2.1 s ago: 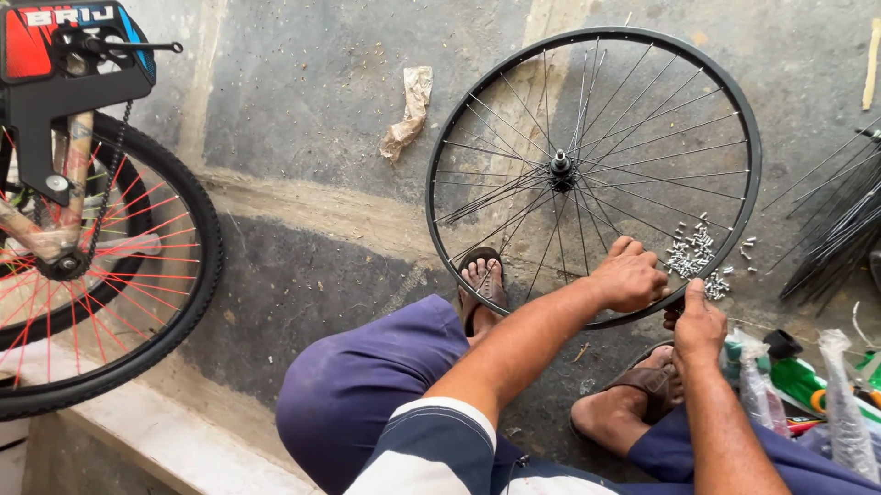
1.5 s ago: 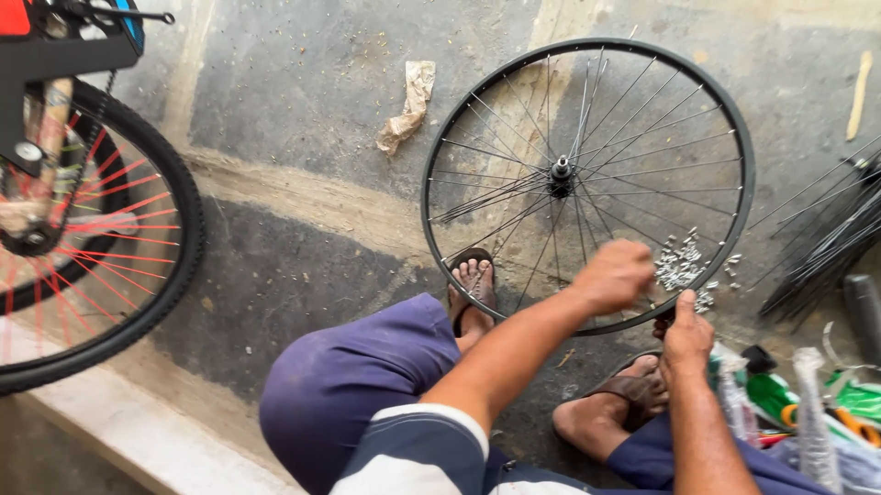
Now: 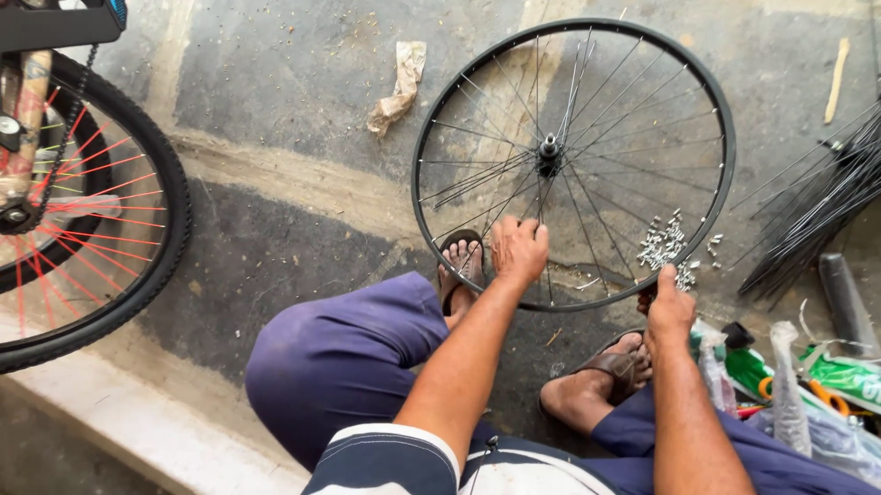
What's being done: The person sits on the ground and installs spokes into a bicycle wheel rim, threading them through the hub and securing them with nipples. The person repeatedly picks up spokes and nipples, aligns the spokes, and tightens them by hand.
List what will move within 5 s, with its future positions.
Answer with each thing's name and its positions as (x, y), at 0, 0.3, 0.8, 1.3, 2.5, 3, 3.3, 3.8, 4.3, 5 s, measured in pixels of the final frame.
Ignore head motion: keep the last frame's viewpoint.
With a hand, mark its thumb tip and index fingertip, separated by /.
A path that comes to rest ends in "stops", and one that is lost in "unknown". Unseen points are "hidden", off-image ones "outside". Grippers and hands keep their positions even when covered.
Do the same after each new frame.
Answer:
black spoked bicycle wheel rim with hub: (570, 164) (571, 162) (538, 177) (544, 178) (545, 182) (545, 181) stops
left hand: (544, 227)/(535, 224) (561, 272)/(550, 259) (607, 289)/(594, 283) (626, 283)/(613, 276) (626, 286)/(615, 280) (627, 285)/(616, 279) (627, 285)/(615, 279) (630, 287)/(619, 270) (620, 281)/(594, 262) (615, 288)/(598, 263)
right hand: (671, 265)/(647, 282) (674, 260)/(650, 278) (677, 251)/(664, 264) (658, 312)/(657, 312) (634, 310)/(641, 302) (638, 309)/(644, 300) (634, 310)/(640, 301) (637, 304)/(644, 296) (628, 304)/(624, 288) (625, 298)/(621, 289)

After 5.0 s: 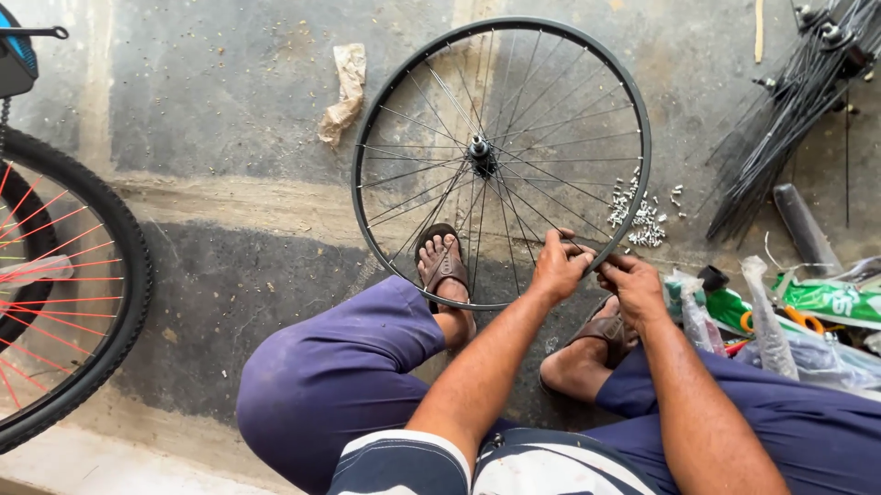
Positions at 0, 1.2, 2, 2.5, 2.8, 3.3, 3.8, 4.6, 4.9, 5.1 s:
black spoked bicycle wheel rim with hub: (500, 162) (500, 162) (500, 161) (502, 153) (510, 145) (524, 145) (521, 144) (519, 144) (523, 143) (527, 144)
left hand: (592, 254)/(571, 234) (591, 248)/(565, 235) (597, 248)/(570, 236) (537, 253)/(526, 245) (571, 251)/(559, 243) (603, 241)/(593, 240) (605, 240)/(594, 237) (602, 239)/(592, 239) (611, 246)/(599, 227) (611, 243)/(589, 227)
right hand: (603, 263)/(598, 255) (606, 260)/(603, 252) (606, 259)/(603, 251) (612, 249)/(610, 241) (631, 245)/(631, 237) (619, 275)/(624, 268) (620, 266)/(625, 260) (607, 264)/(612, 259) stops

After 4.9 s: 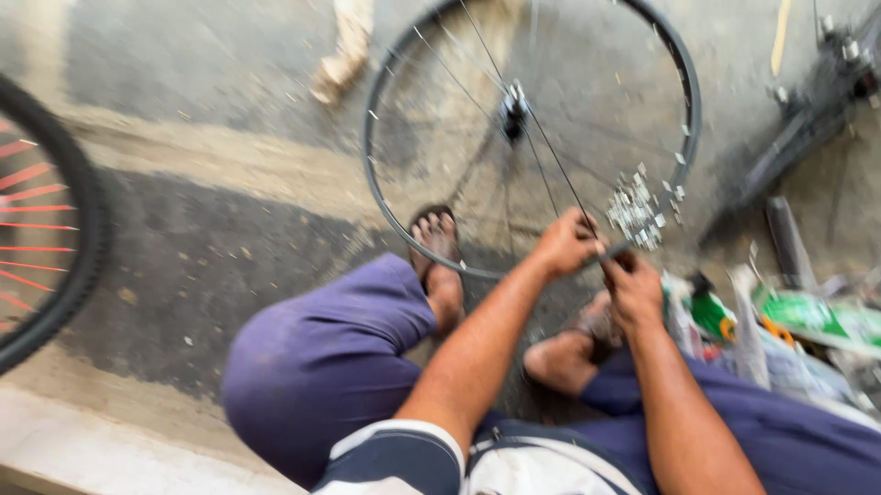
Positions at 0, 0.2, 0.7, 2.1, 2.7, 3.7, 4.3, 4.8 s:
left hand: (606, 244)/(596, 222) (605, 240)/(585, 221) (601, 238)/(581, 221) (612, 242)/(609, 237) (613, 242)/(608, 239) (512, 140)/(507, 132) (495, 159)/(489, 169) (549, 240)/(533, 234)
right hand: (604, 259)/(606, 256) (601, 258)/(602, 251) (600, 262)/(604, 247) (623, 239)/(616, 245) (627, 238)/(620, 245) (623, 236)/(617, 247) (599, 238)/(607, 242) (607, 229)/(610, 227)

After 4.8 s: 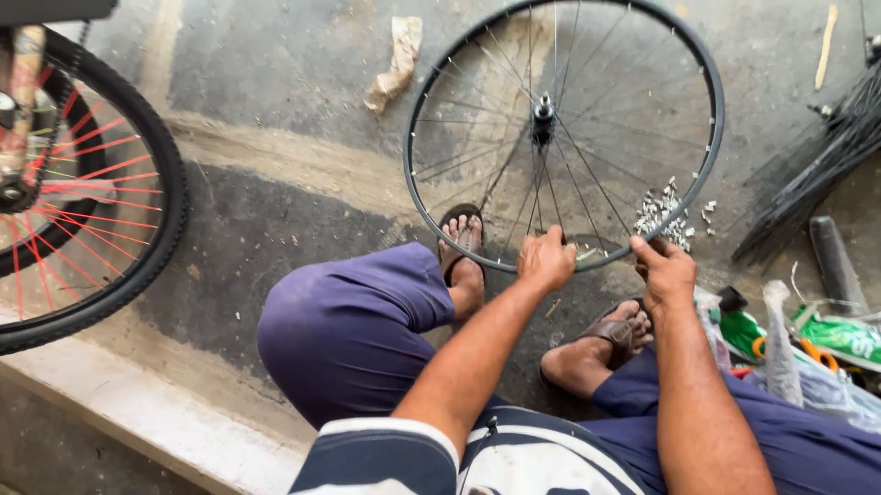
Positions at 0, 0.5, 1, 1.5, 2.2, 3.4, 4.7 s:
black spoked bicycle wheel rim with hub: (560, 131) (569, 135) (573, 135) (578, 135) (580, 136) (577, 130) (573, 137)
left hand: (576, 247)/(561, 242) (632, 245)/(621, 239) (638, 245)/(627, 239) (649, 247)/(637, 241) (648, 248)/(636, 244) (639, 249)/(620, 230) (631, 254)/(602, 238)
right hand: (636, 240)/(641, 240) (662, 284)/(663, 275) (666, 283)/(668, 278) (663, 286)/(665, 277) (652, 275)/(659, 268) (653, 272)/(650, 260) (656, 259)/(654, 259)

